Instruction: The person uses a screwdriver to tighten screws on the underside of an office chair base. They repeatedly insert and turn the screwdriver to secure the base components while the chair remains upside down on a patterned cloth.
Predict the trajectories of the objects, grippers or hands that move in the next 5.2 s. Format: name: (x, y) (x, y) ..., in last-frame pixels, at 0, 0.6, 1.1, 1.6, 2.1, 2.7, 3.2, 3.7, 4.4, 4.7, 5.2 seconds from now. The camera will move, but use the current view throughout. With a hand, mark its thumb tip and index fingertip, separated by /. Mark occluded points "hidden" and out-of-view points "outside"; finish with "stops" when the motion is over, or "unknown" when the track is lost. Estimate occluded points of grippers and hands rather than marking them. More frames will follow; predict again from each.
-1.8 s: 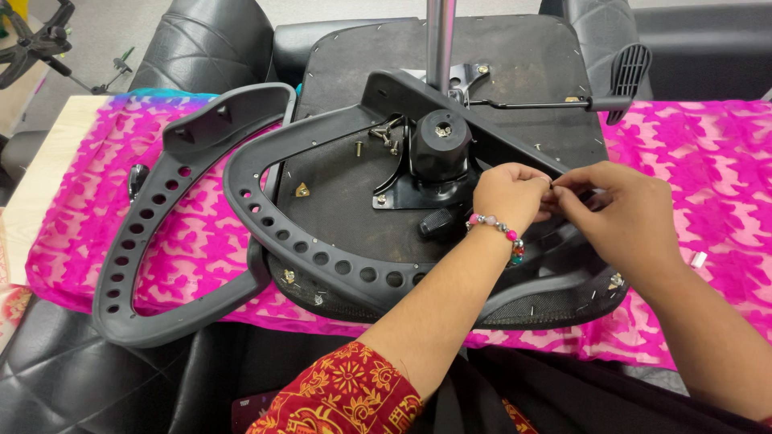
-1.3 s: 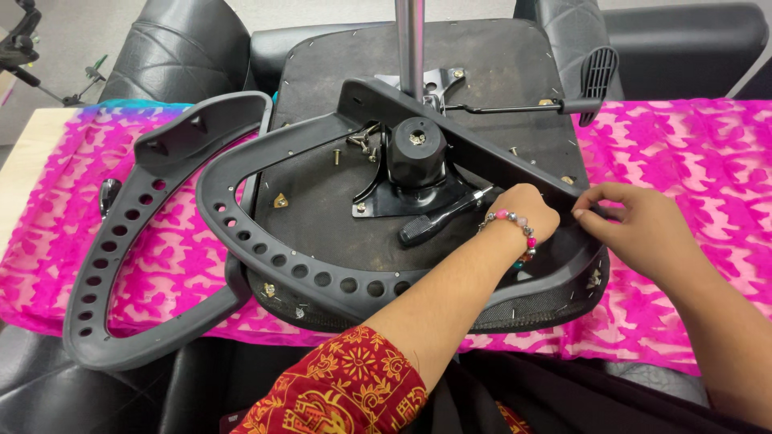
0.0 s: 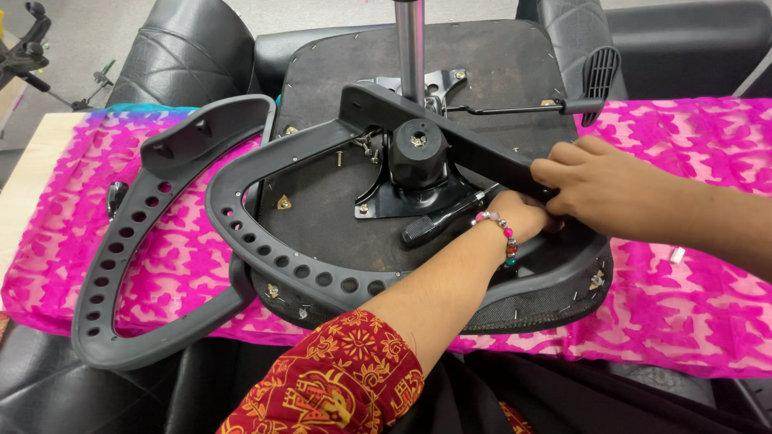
left hand: (559, 228)/(559, 216) (556, 227)/(556, 217) (554, 228)/(554, 221) (552, 230)/(550, 220) (549, 230)/(552, 220) (545, 234)/(552, 218) (544, 231)/(552, 216) (541, 229)/(550, 216) (555, 233)/(551, 224) stops
right hand: (573, 222)/(558, 221) (559, 223)/(551, 216) (563, 229)/(556, 220) (566, 230)/(556, 221) (560, 226)/(557, 216) (576, 225)/(571, 218) (566, 224)/(559, 216) (576, 214)/(559, 212) (570, 218)/(551, 211) (567, 222)/(531, 190) (566, 220)/(554, 165)

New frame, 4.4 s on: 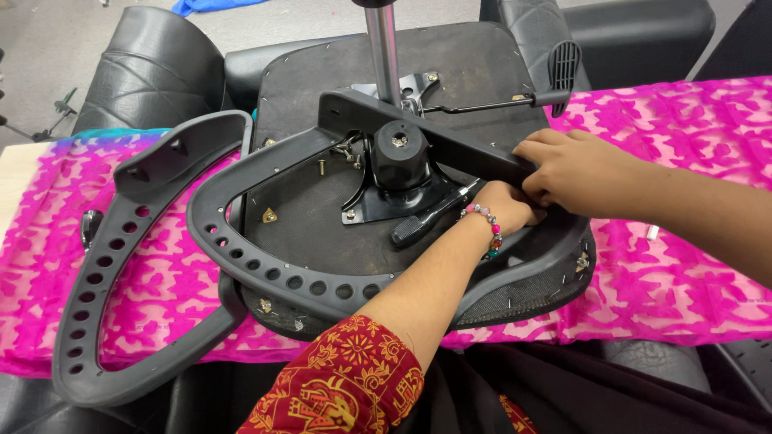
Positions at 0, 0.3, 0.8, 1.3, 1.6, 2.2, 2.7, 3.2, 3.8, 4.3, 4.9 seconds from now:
black-handled screwdriver: (428, 219) (428, 219) (428, 219) (428, 219) (428, 219) (420, 226) (422, 208) (538, 84) (669, 141) (608, 138) (660, 135)
left hand: (538, 220)/(534, 212) (540, 219)/(534, 206) (542, 217)/(527, 208) (547, 208)/(533, 194) (547, 217)/(531, 203) (536, 224)/(520, 211) (534, 221)/(518, 210) (543, 208)/(528, 214) (543, 206)/(529, 212) stops
right hand: (552, 202)/(534, 198) (550, 206)/(513, 179) (548, 205)/(532, 153) (541, 181)/(532, 160) (475, 161)/(467, 149) (458, 224)/(444, 205) (450, 214)/(434, 191) (509, 123)/(531, 87) (617, 160)/(672, 136) (568, 177)/(576, 168) (588, 180)/(598, 168)

